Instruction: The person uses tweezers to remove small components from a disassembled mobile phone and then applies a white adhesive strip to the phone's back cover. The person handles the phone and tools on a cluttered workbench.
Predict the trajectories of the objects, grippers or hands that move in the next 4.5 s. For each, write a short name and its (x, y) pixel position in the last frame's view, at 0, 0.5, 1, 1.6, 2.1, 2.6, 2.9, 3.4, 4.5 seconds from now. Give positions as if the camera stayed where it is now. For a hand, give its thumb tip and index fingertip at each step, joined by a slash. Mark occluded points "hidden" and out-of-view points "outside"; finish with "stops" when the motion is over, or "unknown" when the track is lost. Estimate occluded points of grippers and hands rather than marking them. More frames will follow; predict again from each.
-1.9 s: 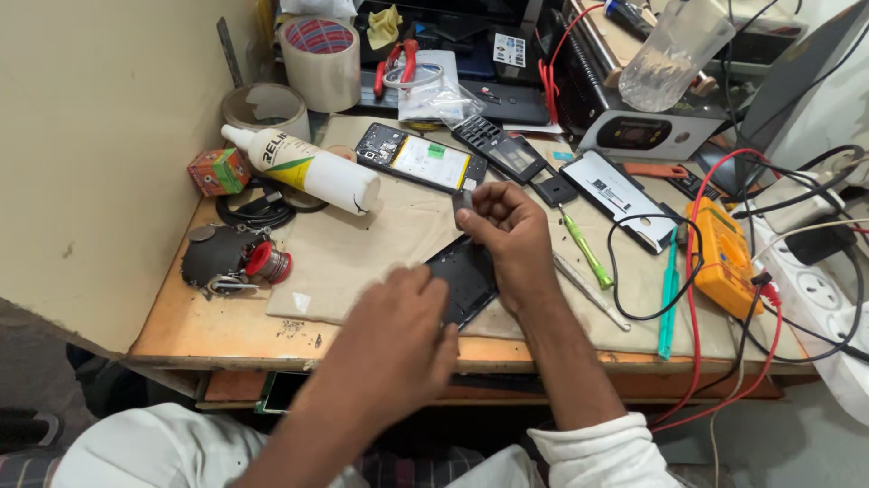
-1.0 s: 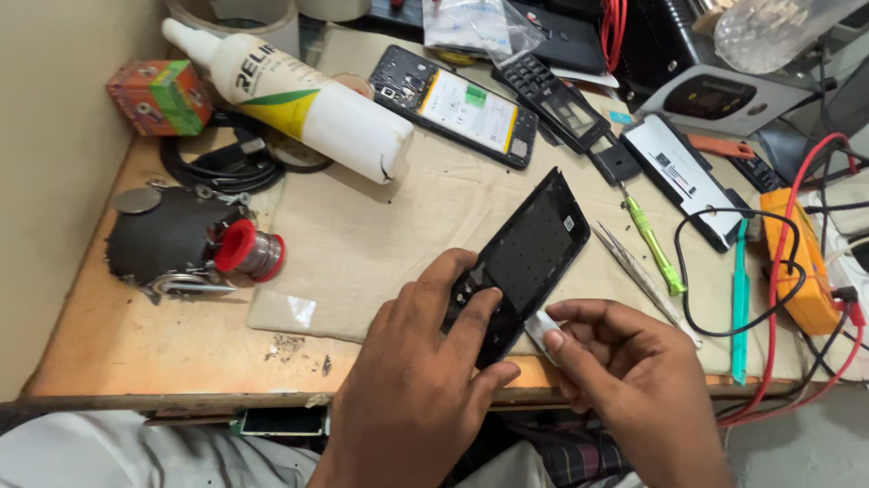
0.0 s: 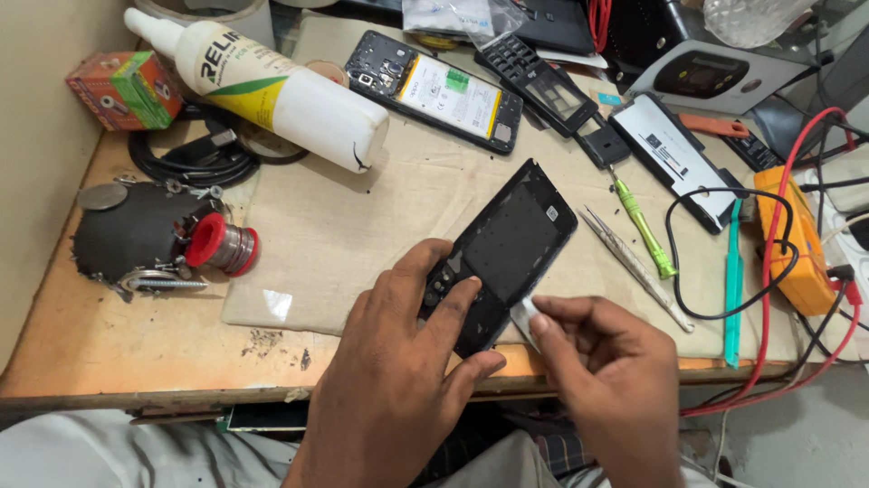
phone back cover, black inside and purple outside: (498, 258) (503, 262) (504, 264) (520, 245) (505, 283) (512, 278) (516, 278) (520, 282) (529, 288)
small silver razor blade: (525, 319) (524, 323) (577, 261) (566, 252) (557, 250) (560, 248) (561, 250) (564, 253) (573, 256)
left hand: (495, 370)/(464, 282) (498, 374)/(467, 287) (500, 376)/(466, 290) (514, 322)/(478, 202) (508, 314)/(473, 237) (520, 312)/(476, 249) (518, 318)/(471, 252) (522, 319)/(472, 258) (537, 326)/(485, 261)
right hand: (535, 328)/(532, 313) (540, 332)/(532, 319) (587, 264)/(588, 244) (578, 255)/(574, 244) (569, 252)/(568, 238) (572, 250)/(569, 235) (572, 256)/(569, 243) (573, 261)/(568, 248) (586, 259)/(581, 250)

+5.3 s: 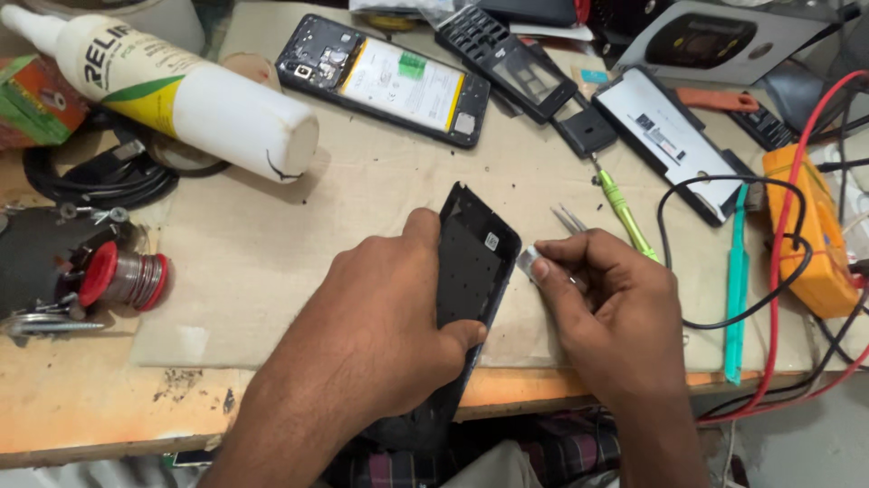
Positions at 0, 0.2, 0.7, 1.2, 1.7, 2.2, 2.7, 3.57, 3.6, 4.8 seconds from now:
phone back cover, black inside and purple outside: (464, 305) (465, 306) (463, 306) (464, 304) (469, 306) (475, 309) (480, 312) (486, 311) stops
small silver razor blade: (530, 263) (530, 257) (526, 261) (529, 253) (524, 263) (529, 269) (534, 274) (538, 274) (537, 275) (534, 288)
left hand: (475, 341)/(419, 261) (457, 352)/(410, 282) (469, 349)/(416, 272) (472, 345)/(420, 272) (475, 343)/(421, 263) (477, 349)/(425, 276) (492, 349)/(434, 267) (494, 346)/(438, 267) (493, 346)/(438, 267) (490, 350)/(440, 273)
right hand: (536, 262)/(536, 252) (544, 261)/(541, 252) (538, 261)/(536, 254) (541, 257)/(538, 248) (539, 261)/(536, 252) (542, 266)/(539, 259) (547, 272)/(547, 267) (549, 276)/(546, 271) (549, 276)/(547, 271) (548, 287)/(545, 282)

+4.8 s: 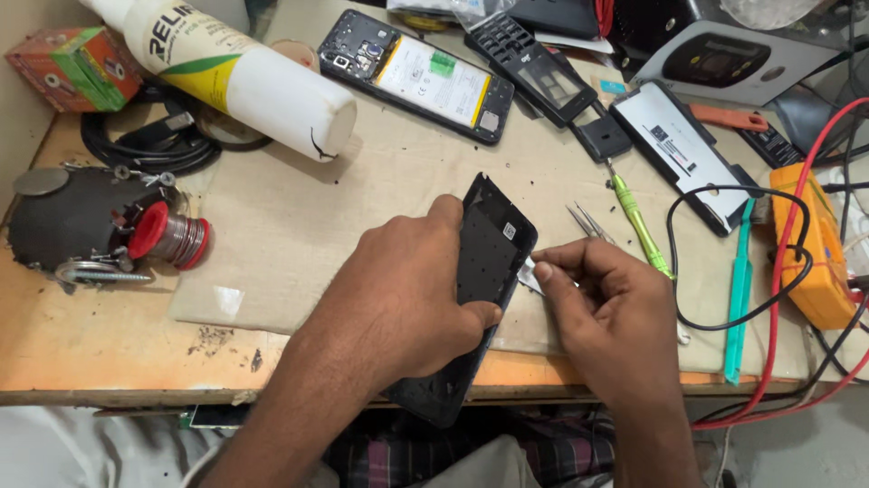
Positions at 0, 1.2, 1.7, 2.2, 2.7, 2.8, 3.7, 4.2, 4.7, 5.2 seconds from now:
small silver razor blade: (530, 275) (522, 295) (525, 288) (520, 292) (522, 293) (520, 297) (512, 312) (509, 315) stops
left hand: (481, 328)/(437, 253) (482, 314)/(445, 259) (476, 317)/(444, 257) (482, 311)/(443, 249) (484, 308)/(446, 243) (485, 311)/(442, 249) (478, 310)/(444, 256) (480, 308)/(442, 249) stops
right hand: (543, 274)/(540, 271) (531, 296)/(525, 288) (538, 287)/(534, 282) (536, 284)/(532, 284) (535, 290)/(531, 285) (533, 289)/(529, 284) (524, 306)/(516, 303) stops

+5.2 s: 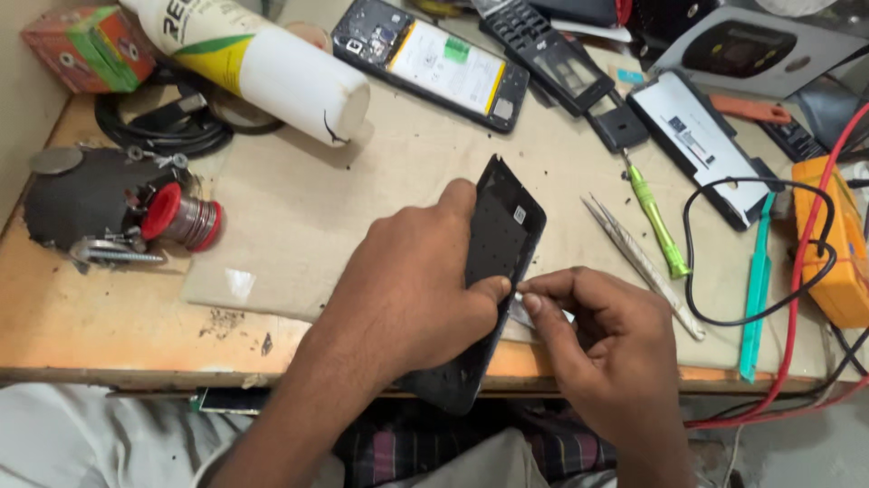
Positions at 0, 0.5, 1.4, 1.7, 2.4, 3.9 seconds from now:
right hand: (535, 297)/(529, 293) (539, 290)/(538, 283) stops

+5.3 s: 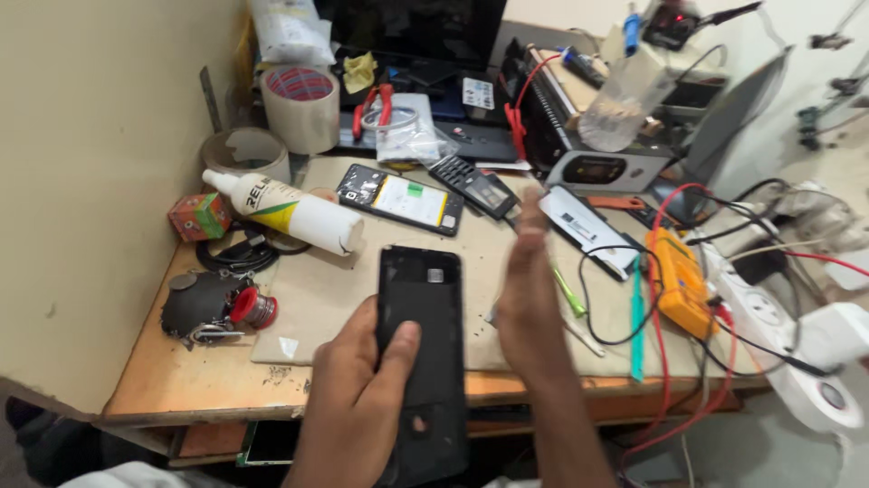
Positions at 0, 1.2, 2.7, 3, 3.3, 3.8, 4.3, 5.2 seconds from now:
phone back cover, black inside and purple outside: (426, 359) hidden (546, 213) stops
opened smartphone with exposed white battery: (399, 199) (399, 199) (399, 199) (399, 199) (399, 199) (399, 199) (427, 228) (435, 323)
metal tweezers: (581, 338) (581, 338) (581, 338) (581, 338) (581, 338) (581, 338) (574, 319) (561, 289)
left hand: (413, 324)/(424, 319) (299, 371)/(411, 305) unknown
right hand: (513, 270)/(519, 212) (647, 415)/(655, 380) (487, 120)/(489, 116) (469, 221)/(475, 242) (526, 249)/(533, 248) (421, 217)/(409, 169) (381, 227)/(420, 177) (549, 293)/(556, 282)

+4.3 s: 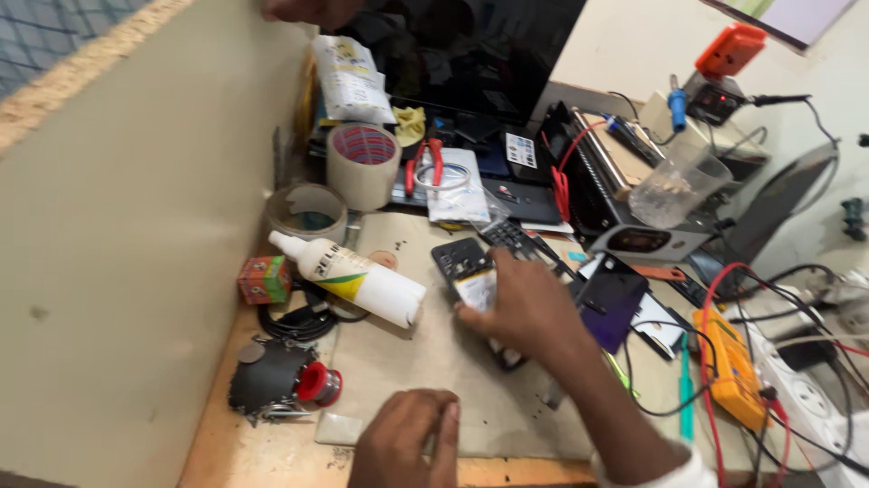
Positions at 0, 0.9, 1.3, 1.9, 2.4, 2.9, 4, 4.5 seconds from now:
opened smartphone with exposed white battery: (481, 301) (494, 409) (512, 395) (509, 393) (506, 390) (507, 389) (521, 389) (525, 386)
metal tweezers: (597, 382) (613, 375) (550, 487) (605, 465) (598, 459) (575, 461) (542, 447) (537, 435)
left hand: (447, 408)/(443, 392) (484, 466)/(458, 376) (489, 420)/(474, 313) (490, 428)/(485, 334) (496, 432)/(490, 336) (499, 436)/(493, 342) (486, 430)/(488, 340) (448, 415)/(478, 324)
right hand: (459, 323)/(494, 268) (622, 399)/(627, 386) (549, 483)/(551, 458) (595, 460)/(595, 442) (585, 458)/(584, 444) (581, 462)/(582, 443) (551, 447)/(548, 427) (531, 436)/(524, 417)

